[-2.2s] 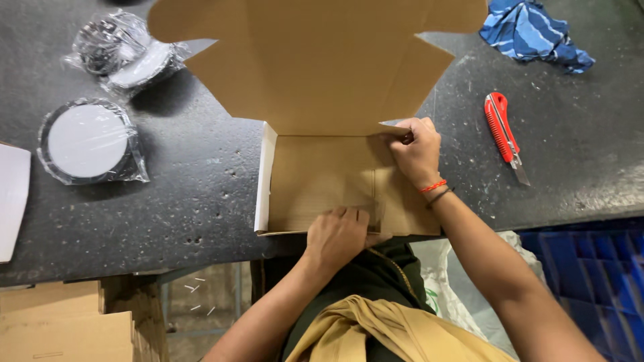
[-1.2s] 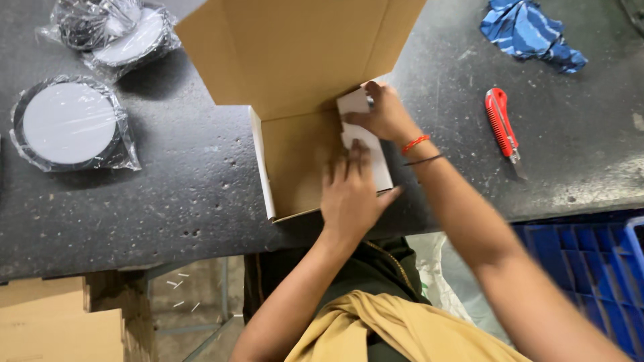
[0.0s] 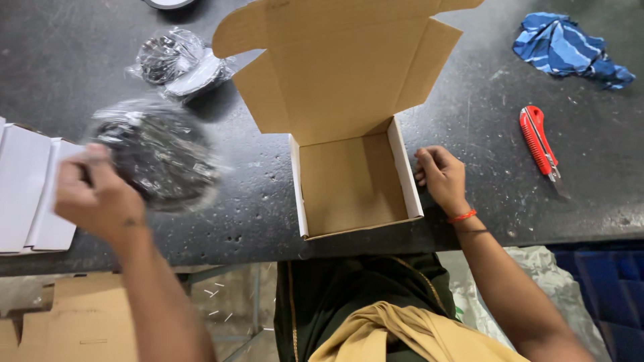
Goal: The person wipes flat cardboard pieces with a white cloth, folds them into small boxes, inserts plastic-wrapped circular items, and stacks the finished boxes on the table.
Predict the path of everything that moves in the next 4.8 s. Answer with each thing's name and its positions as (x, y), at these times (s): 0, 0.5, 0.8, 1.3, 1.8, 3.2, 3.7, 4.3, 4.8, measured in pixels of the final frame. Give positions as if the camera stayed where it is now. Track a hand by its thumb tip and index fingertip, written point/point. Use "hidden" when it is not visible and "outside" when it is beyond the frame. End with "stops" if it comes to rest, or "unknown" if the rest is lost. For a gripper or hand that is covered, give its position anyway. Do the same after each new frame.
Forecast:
white cardboard box with brown interior: (352, 161) (350, 153) (351, 146) (358, 189) (364, 190) (353, 103) (351, 104) (346, 104) (350, 109)
plastic-wrapped round light: (156, 156) (345, 179) (345, 179) hidden hidden hidden hidden hidden hidden
left hand: (113, 148)/(117, 149) (264, 89)/(231, 74) (280, 76)/(294, 68) (344, 206)/(332, 167) (309, 244)/(295, 218) (263, 74)/(258, 94) (268, 71)/(261, 96) (269, 83)/(260, 100) (272, 110)/(268, 124)
right hand: (422, 152)/(417, 156) (453, 68)/(461, 41) (416, 54)/(419, 32) (383, 218)/(375, 174) (433, 254)/(428, 223) (435, 76)/(454, 89) (429, 73)/(451, 92) (417, 65)/(440, 90) (413, 58)/(435, 78)

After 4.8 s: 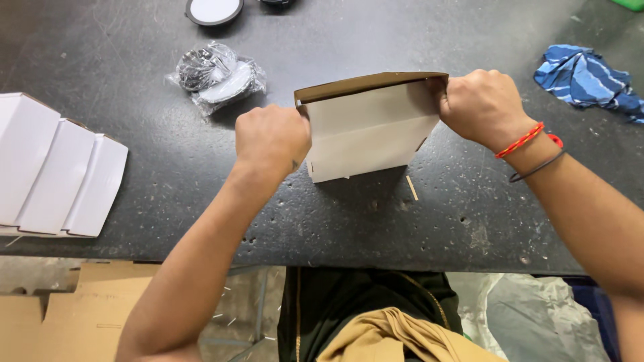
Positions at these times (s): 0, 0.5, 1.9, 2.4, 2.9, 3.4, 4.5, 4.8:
white cardboard box with brown interior: (367, 126) (360, 132) (375, 130) (375, 131) (372, 130) (373, 131) (407, 179) (406, 180)
left hand: (293, 123)/(289, 135) (287, 98)/(293, 120) (350, 211)/(318, 179) (355, 207)/(323, 185) (355, 211)/(321, 187) (354, 210)/(335, 185) (359, 211)/(343, 164) (371, 213)/(337, 179)
right hand: (432, 81)/(453, 102) (426, 89)/(449, 106) (338, 185)/(358, 149) (351, 182)/(353, 176) (349, 184)/(351, 179) (344, 189)/(345, 182) (438, 203)/(461, 135) (437, 206)/(465, 154)

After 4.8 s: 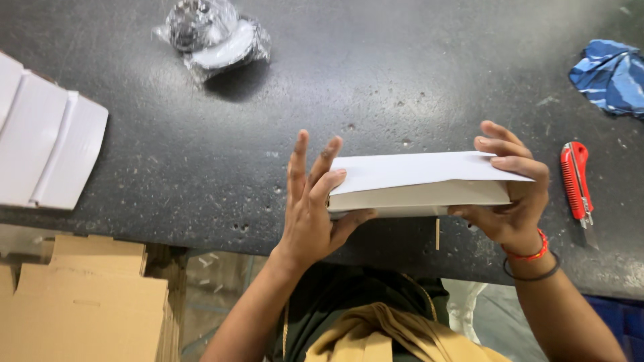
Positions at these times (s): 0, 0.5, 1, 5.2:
white cardboard box with brown interior: (421, 183) (417, 191) (434, 188) hidden
left hand: (376, 213)/(344, 175) (368, 226)/(341, 196) (401, 206)/(439, 182) outside
right hand: (451, 214)/(491, 163) (460, 222)/(495, 190) (495, 213)/(514, 198) unknown

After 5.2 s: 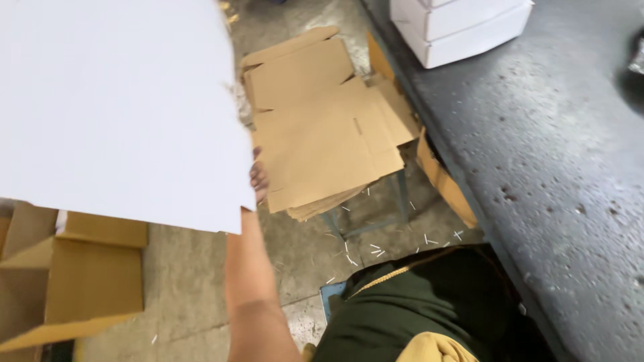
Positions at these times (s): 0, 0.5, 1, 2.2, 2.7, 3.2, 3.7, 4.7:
flat cardboard box blank: (121, 116) (156, 109) (291, 94) outside outside outside outside (643, 315)
left hand: (234, 149)/(259, 145) (270, 131)/(305, 131) (381, 164)/(418, 179) unknown

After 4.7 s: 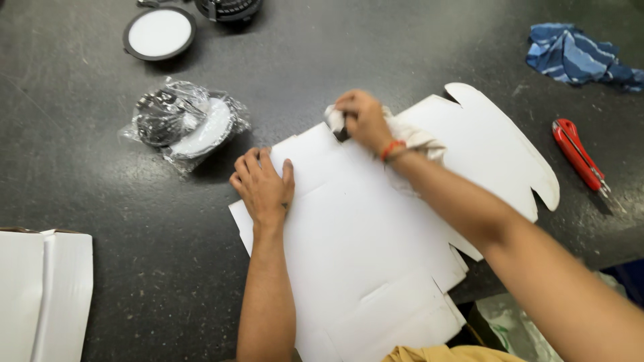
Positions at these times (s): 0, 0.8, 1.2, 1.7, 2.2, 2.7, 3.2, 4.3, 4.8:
flat cardboard box blank: (377, 226) (415, 236) (405, 246) (401, 246) (401, 243) (389, 247) (376, 243) (372, 234) (366, 234)
white cloth: (397, 139) (428, 59) (422, 145) (340, 143) (358, 125) (426, 117) (505, 143) (551, 194) (583, 224)
left hand: (289, 164)/(266, 151) (305, 157)/(272, 155) (316, 189)/(279, 183) (319, 193)/(281, 188) (321, 197)/(261, 172) (319, 193)/(279, 177) (310, 196)/(273, 178) (295, 210)/(261, 189) (287, 212)/(252, 196)
right hand: (341, 121)/(325, 119) (418, 25)/(413, 11) (342, 161)/(330, 156) (303, 131)/(297, 128) (306, 133)/(306, 128) (366, 105)/(366, 99) (443, 122)/(441, 119) (506, 157)/(500, 146) (539, 189)/(536, 175)

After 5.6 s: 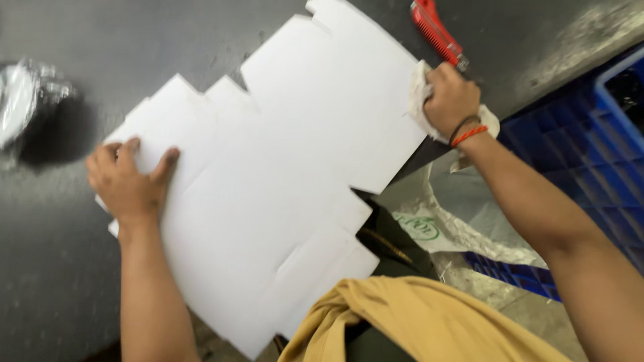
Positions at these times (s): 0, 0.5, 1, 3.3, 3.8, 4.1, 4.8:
flat cardboard box blank: (267, 171) (273, 178) (265, 145) hidden (209, 271) stops
flat cardboard box blank: hidden hidden hidden (267, 114) (248, 124) (265, 106) (259, 107)
white cloth: (438, 106) (330, 241) (379, 148) hidden (456, 14) stops
left hand: (178, 156)/(136, 149) (188, 311)/(170, 316) (229, 239)/(218, 230) (285, 241)/(275, 207) (201, 236)/(166, 235) (165, 220)/(120, 211) (176, 203)/(181, 184)
right hand: (434, 86)/(432, 83) (334, 238)/(336, 232) (384, 140)/(387, 136) unknown

